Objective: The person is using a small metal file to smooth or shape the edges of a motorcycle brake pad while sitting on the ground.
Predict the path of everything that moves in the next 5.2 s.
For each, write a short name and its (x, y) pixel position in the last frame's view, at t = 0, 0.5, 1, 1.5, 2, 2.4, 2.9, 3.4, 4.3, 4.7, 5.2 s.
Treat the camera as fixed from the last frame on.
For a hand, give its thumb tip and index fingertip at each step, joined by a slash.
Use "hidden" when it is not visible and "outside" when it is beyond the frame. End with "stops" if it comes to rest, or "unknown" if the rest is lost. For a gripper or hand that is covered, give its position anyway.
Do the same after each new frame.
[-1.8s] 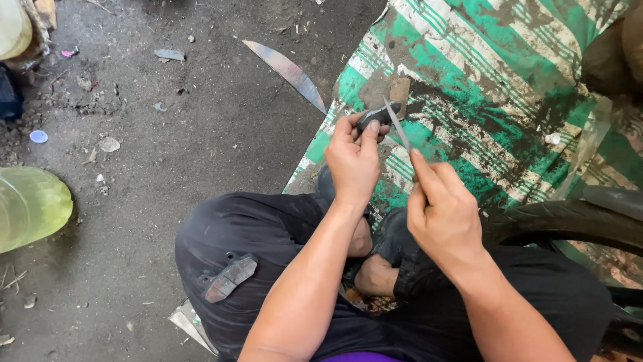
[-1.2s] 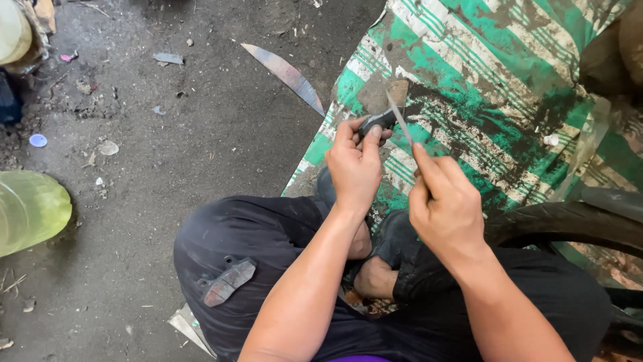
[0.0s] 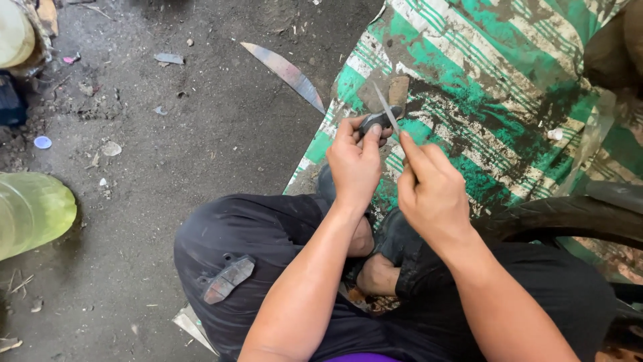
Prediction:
small metal file with yellow-black handle: (393, 122) (397, 108) (391, 118) (394, 141) (396, 145) (397, 129) (402, 113) (416, 105) (399, 121) (406, 139) (395, 132)
left hand: (375, 127)/(373, 119) (379, 131)/(378, 122) (383, 133)/(383, 123) (385, 132)/(385, 126) (379, 129)/(378, 121) (374, 129)/(372, 120) (371, 127)/(369, 119) (376, 129)/(375, 120) (371, 130)/(372, 122) (361, 129)/(360, 121) (361, 131)/(359, 121)
right hand: (412, 164)/(401, 134) (413, 147)/(403, 120) (408, 157)/(396, 131) (409, 182)/(398, 152) (413, 187)/(403, 158) (415, 173)/(407, 141) (417, 156)/(409, 124) (427, 143)/(421, 115) (412, 161)/(405, 132) (420, 183)/(411, 151) (409, 180)/(401, 146)

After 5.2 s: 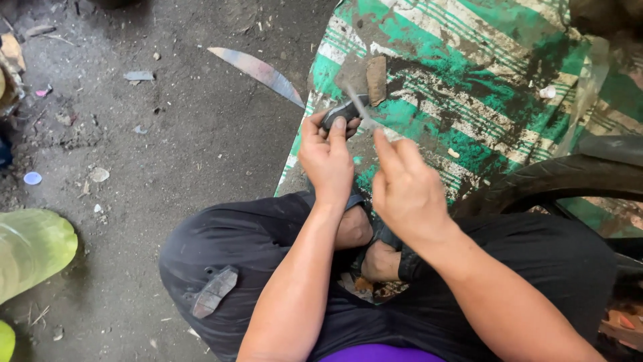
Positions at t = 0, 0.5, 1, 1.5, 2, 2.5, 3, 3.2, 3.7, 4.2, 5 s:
dark motorcycle brake pad: (345, 111) (345, 113) (346, 111) (344, 108) (363, 106) (359, 105) (336, 111) (339, 110) (353, 105) (358, 110) (347, 103)
small metal file with yellow-black handle: (368, 119) (369, 118) (381, 116) (390, 105) (409, 121) (448, 115) (402, 113) (405, 117) (374, 126) (361, 110) (373, 117)
left hand: (337, 122)/(333, 111) (337, 122)/(334, 114) (338, 122)/(334, 114) (343, 117)/(341, 104) (357, 121)/(369, 121) (352, 120)/(365, 124) (344, 119)/(338, 108) (340, 116)/(322, 109) (349, 114)/(342, 100) (353, 120)/(351, 103) (342, 115)/(340, 99)
right hand: (390, 166)/(376, 132) (388, 167)/(375, 129) (399, 162)/(388, 128) (409, 145)/(397, 113) (418, 142)/(406, 117) (436, 135)/(449, 95) (411, 143)/(406, 108) (418, 150)/(410, 118) (399, 166)/(382, 136) (382, 145)/(367, 120) (396, 161)/(381, 132)

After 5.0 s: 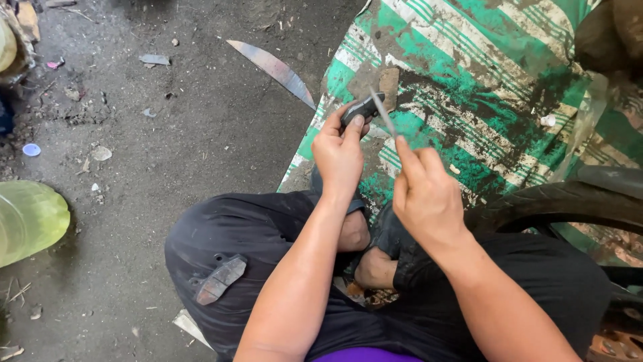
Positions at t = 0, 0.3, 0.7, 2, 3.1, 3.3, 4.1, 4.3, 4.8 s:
dark motorcycle brake pad: (363, 109) (367, 110) (365, 111) (376, 112) (390, 125) stops
small metal file with yellow-black handle: (389, 124) (403, 103) (379, 136) (418, 119) (437, 100) stops
left hand: (356, 120)/(355, 103) (357, 121)/(355, 105) (358, 121)/(359, 105) (370, 124)/(387, 122) (384, 132)/(377, 116) stops
right hand: (407, 168)/(395, 139) (412, 142)/(403, 115) (396, 178)/(386, 147) (430, 149)/(420, 122) (422, 127)/(422, 123) stops

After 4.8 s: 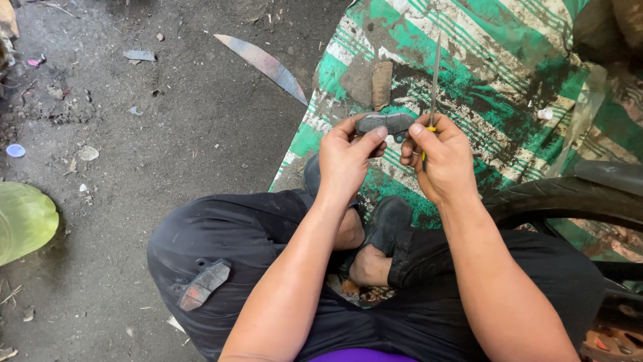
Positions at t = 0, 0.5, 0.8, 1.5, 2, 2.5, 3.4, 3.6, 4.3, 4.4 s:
dark motorcycle brake pad: (385, 124) (381, 123) (352, 109) (358, 114) (356, 111) (344, 109) (352, 110) (344, 110) stops
small metal file with yellow-black handle: (433, 100) (429, 100) (394, 113) (372, 112) (374, 130) (370, 131) (390, 108) (378, 129) (370, 130) (372, 113)
left hand: (379, 132)/(373, 119) (378, 130)/(373, 114) (349, 117)/(344, 102) (358, 121)/(356, 105) (354, 117)/(352, 104) (341, 116)/(336, 101) (350, 116)/(347, 101) (343, 117)/(340, 103) stops
right hand: (417, 125)/(418, 122) (411, 126)/(414, 123) (411, 153)/(404, 124) (391, 149)/(380, 121) (387, 170)/(380, 140) (389, 171)/(379, 140) (400, 134)/(396, 113) (390, 169)/(385, 138) (380, 176)/(378, 140) (378, 159)/(379, 124)

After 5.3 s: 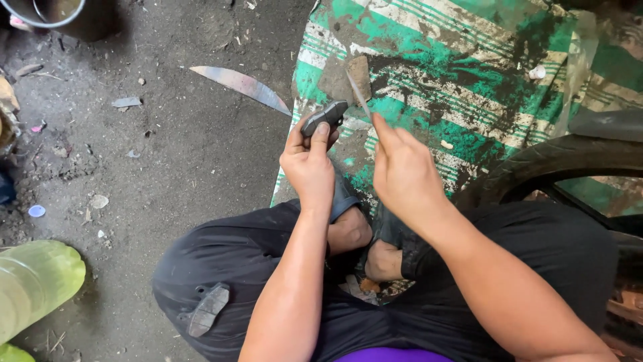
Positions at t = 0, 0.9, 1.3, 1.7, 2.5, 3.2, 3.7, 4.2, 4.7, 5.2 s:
dark motorcycle brake pad: (325, 118) (325, 118) (326, 119) (325, 117) (331, 121) (336, 119) stops
small metal file with yellow-black handle: (365, 108) (358, 106) (350, 115) (358, 121) (352, 105) (357, 111) (356, 113) (362, 118) (354, 129) (344, 138)
left hand: (322, 125)/(313, 112) (323, 126)/(313, 113) (327, 127)/(317, 116) (323, 127)/(315, 115) (330, 129)/(322, 116) (333, 126)/(330, 112) (338, 129)/(333, 117) stops
right hand: (388, 142)/(377, 113) (377, 131)/(367, 109) (368, 149)/(358, 121) (380, 165)/(370, 132) (371, 141)/(362, 113) (381, 147)/(369, 118) (379, 151)/(368, 121) (385, 157)/(374, 124) (377, 168)/(364, 137) (369, 174)/(354, 146)

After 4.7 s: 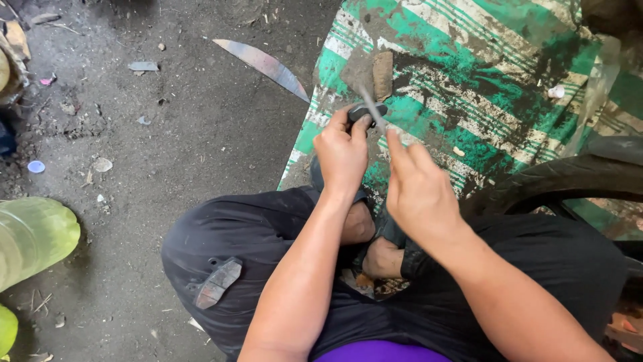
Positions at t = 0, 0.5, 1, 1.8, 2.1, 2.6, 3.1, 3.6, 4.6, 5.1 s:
dark motorcycle brake pad: (367, 113) (364, 112) (362, 115) (364, 114) (362, 114) (364, 117) (360, 115) (357, 111) (356, 110) (349, 106)
small metal file with yellow-black handle: (380, 122) (368, 130) (362, 128) (369, 133) (388, 103) (381, 121) (364, 130) (369, 117) (375, 107) (391, 106)
left hand: (364, 119)/(361, 108) (361, 121)/(361, 109) (360, 120)/(359, 112) (357, 121)/(360, 111) (361, 121)/(359, 109) (361, 120)/(357, 111) (356, 119)/(352, 110) (354, 117)/(350, 103) (352, 117)/(350, 104) (344, 114)/(341, 102)
right hand: (397, 164)/(388, 132) (388, 170)/(377, 139) (379, 170)/(372, 134) (386, 176)/(377, 142) (401, 142)/(396, 112) (400, 160)/(390, 130) (379, 173)/(370, 138) (382, 160)/(376, 125) (387, 146)/(382, 114) (401, 142)/(398, 114)

